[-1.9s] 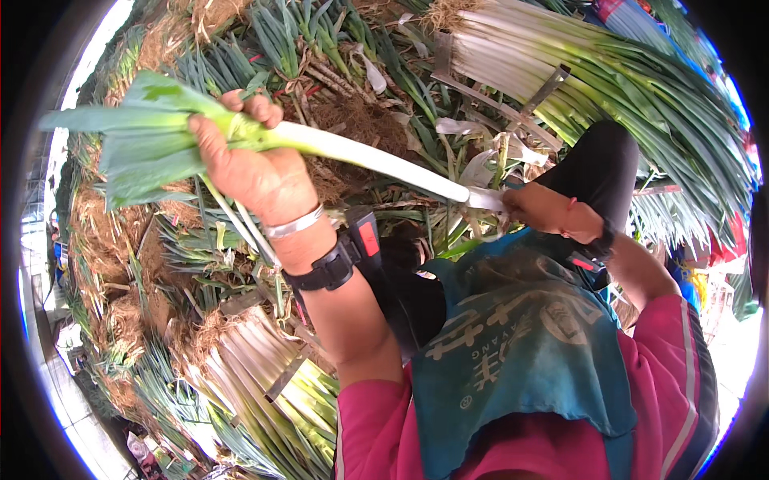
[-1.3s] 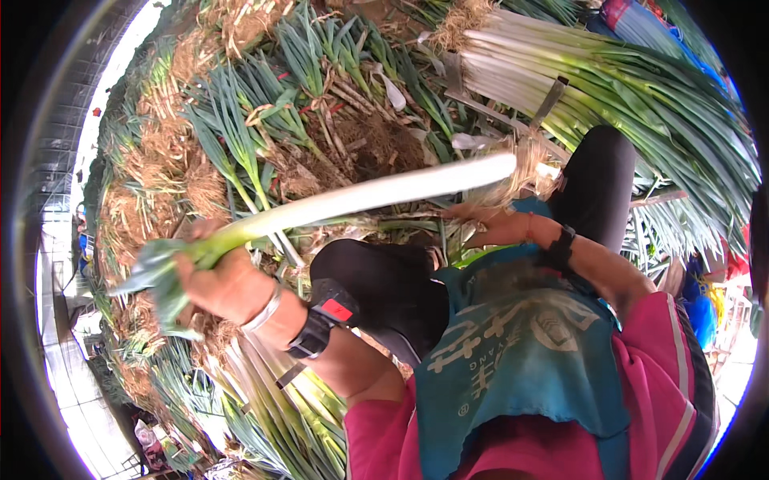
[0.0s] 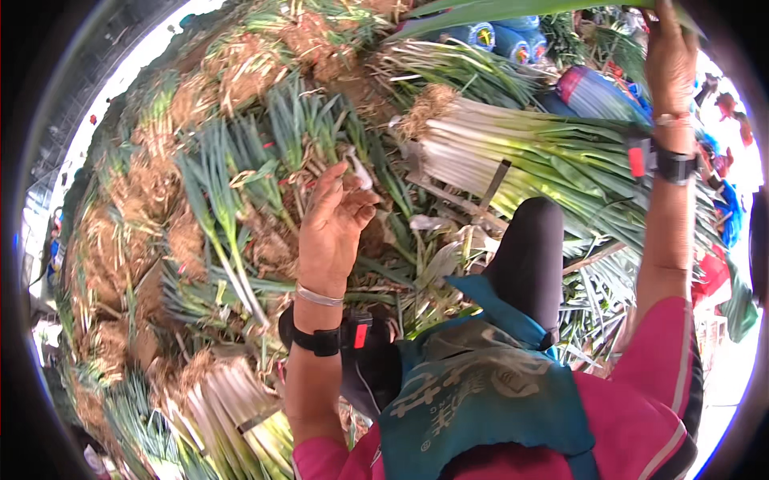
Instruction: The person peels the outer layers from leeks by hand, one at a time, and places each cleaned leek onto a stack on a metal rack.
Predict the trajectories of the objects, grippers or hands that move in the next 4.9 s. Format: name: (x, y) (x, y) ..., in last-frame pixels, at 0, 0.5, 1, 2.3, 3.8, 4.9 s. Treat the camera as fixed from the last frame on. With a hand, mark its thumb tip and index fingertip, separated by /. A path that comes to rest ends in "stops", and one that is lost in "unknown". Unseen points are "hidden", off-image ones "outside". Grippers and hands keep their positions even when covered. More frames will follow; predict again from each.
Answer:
leek: (565, 4) (546, 122) (512, 155) (528, 149) hidden hidden
leek: hidden hidden hidden hidden (248, 214) (388, 158)
left hand: (336, 186)/(345, 165) (419, 175)/(423, 170) (453, 168)/(449, 150) (472, 154)/(471, 130) (365, 122)/(380, 116) (382, 173)/(384, 164)

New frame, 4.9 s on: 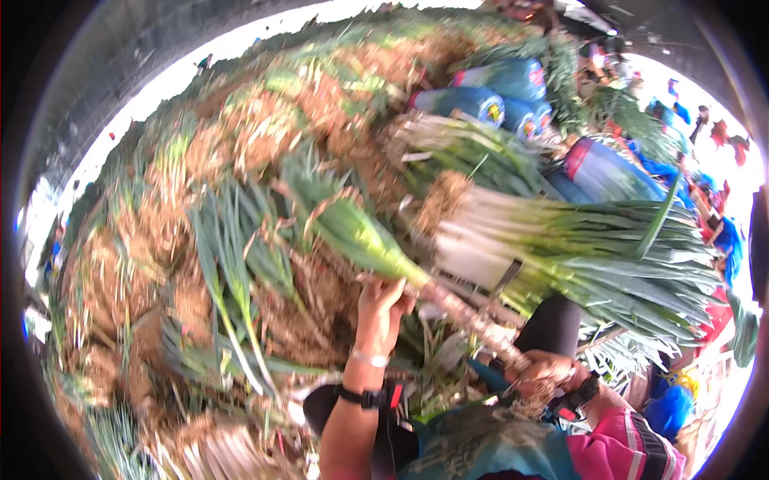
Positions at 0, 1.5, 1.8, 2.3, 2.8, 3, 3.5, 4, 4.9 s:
leek: (402, 266) (394, 257) (407, 268) (351, 298) (355, 299) (358, 299) (361, 304) (363, 316) (371, 310)
left hand: (396, 282)/(398, 271) (322, 285)/(324, 274) (305, 276)/(302, 273) (325, 262)/(341, 265) (333, 265)/(347, 266) (334, 268)/(348, 268) (334, 274)/(352, 269) (328, 271)/(353, 261) (356, 273)/(365, 273)
right hand: (517, 382)/(511, 381) (441, 319)/(443, 331) (467, 343)/(470, 357) (449, 349)/(444, 338) (395, 339)/(390, 331) (397, 342)/(392, 336) (388, 335)/(389, 321) (367, 319)/(365, 296) (372, 312)/(373, 289)

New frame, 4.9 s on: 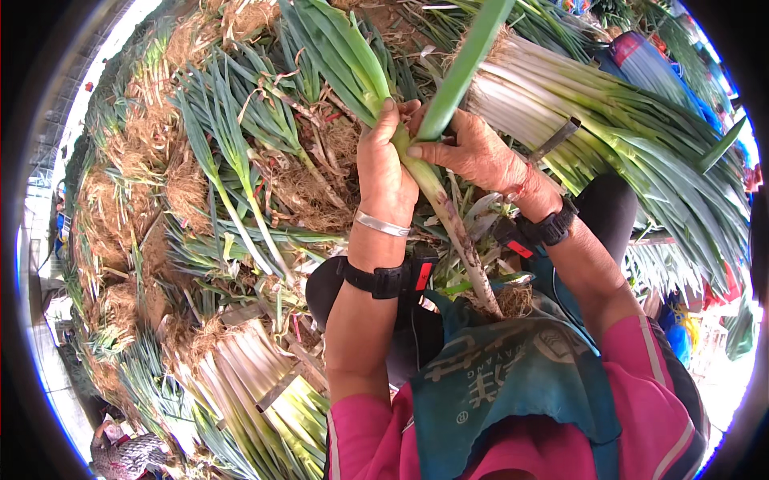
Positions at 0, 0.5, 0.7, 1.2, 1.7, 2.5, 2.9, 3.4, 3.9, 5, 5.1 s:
leek: (406, 150) (399, 162) (405, 164) (425, 139) (431, 146) (416, 155) (348, 175) (502, 366) (508, 381) (336, 331) (348, 338)
outer leek leaf: (463, 72) (529, 108) (480, 243) hidden hidden hidden hidden hidden hidden hidden hidden
left hand: (386, 101)/(397, 103) (379, 113)/(391, 125) (379, 107)/(396, 119) (388, 94)/(417, 101) (416, 93)/(425, 104) (424, 106)/(420, 115) (292, 121)/(335, 169) (506, 451)/(481, 438) (507, 474)/(477, 471) (201, 422)/(247, 421) (216, 430)/(260, 427)
right hand: (409, 151)/(409, 123) (501, 217)/(503, 208) (497, 265)/(499, 253) (441, 169)/(444, 140) (446, 167)/(453, 165) (454, 333)/(444, 328) (440, 276)/(443, 269) (480, 230)/(485, 225) (484, 228)/(490, 224) (425, 202)/(438, 145) (418, 206)/(426, 152)

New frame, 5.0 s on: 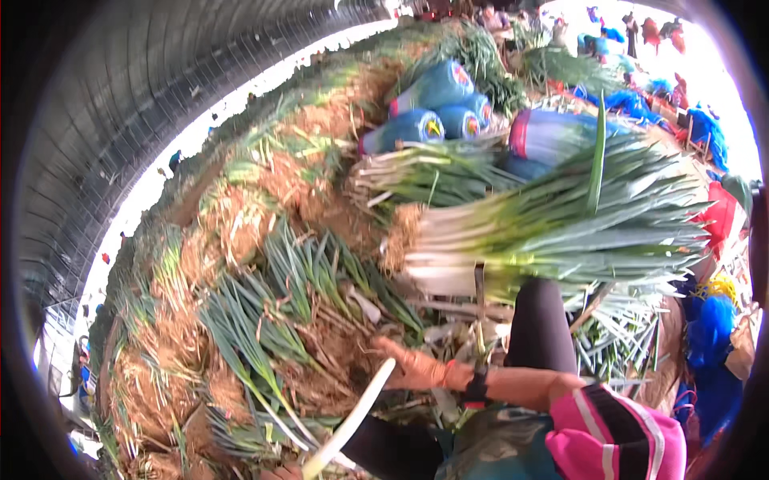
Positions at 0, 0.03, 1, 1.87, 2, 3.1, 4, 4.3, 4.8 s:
leek: (327, 454) (331, 454) (239, 471) hidden hidden (492, 215) (486, 223) stops
left hand: outside outside outside (413, 330)/(416, 325) (399, 322)/(399, 318) (435, 264)/(436, 253) (453, 228)/(444, 217) (455, 229)/(445, 218) (449, 233)/(446, 233)
right hand: (389, 375)/(381, 337) (386, 379)/(377, 344) (415, 384)/(420, 383) unknown

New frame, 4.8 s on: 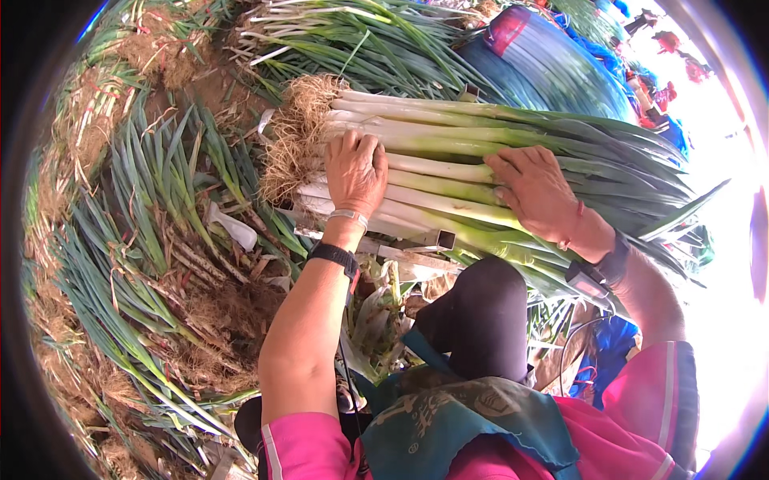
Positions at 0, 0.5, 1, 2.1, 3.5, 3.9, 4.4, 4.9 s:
left hand: (380, 148)/(375, 146) (373, 145)/(371, 133) (374, 150)/(374, 132) (379, 144)/(376, 123) (383, 141)/(380, 123) (385, 138)/(380, 120) (403, 183)/(386, 144) (235, 367)/(175, 375)
right hand: (506, 190)/(492, 162) (511, 192)/(493, 169) (519, 148)/(505, 125) (486, 145)/(490, 141) (453, 195)/(466, 215) (503, 211)/(489, 178) (521, 205)/(499, 171) (286, 351)/(276, 338)

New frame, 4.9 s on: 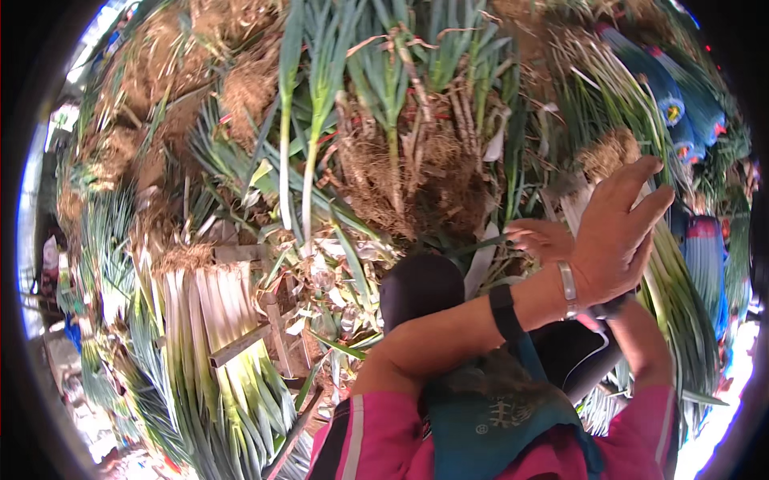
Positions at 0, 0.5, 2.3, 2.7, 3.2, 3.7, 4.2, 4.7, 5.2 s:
leek: (345, 120) (329, 124) (462, 89) (388, 213) (525, 271) (553, 289) (584, 253) (542, 273) (503, 251)
left hand: (634, 214)/(658, 185) (598, 158)/(602, 120) unknown
right hand: (513, 241)/(500, 227) (364, 162)/(362, 179) (470, 241)/(471, 239) (459, 280)/(456, 282) (541, 370)/(533, 352) (555, 367)/(543, 369) (557, 285)/(537, 296) (533, 386)/(509, 361) (525, 247)/(519, 212)

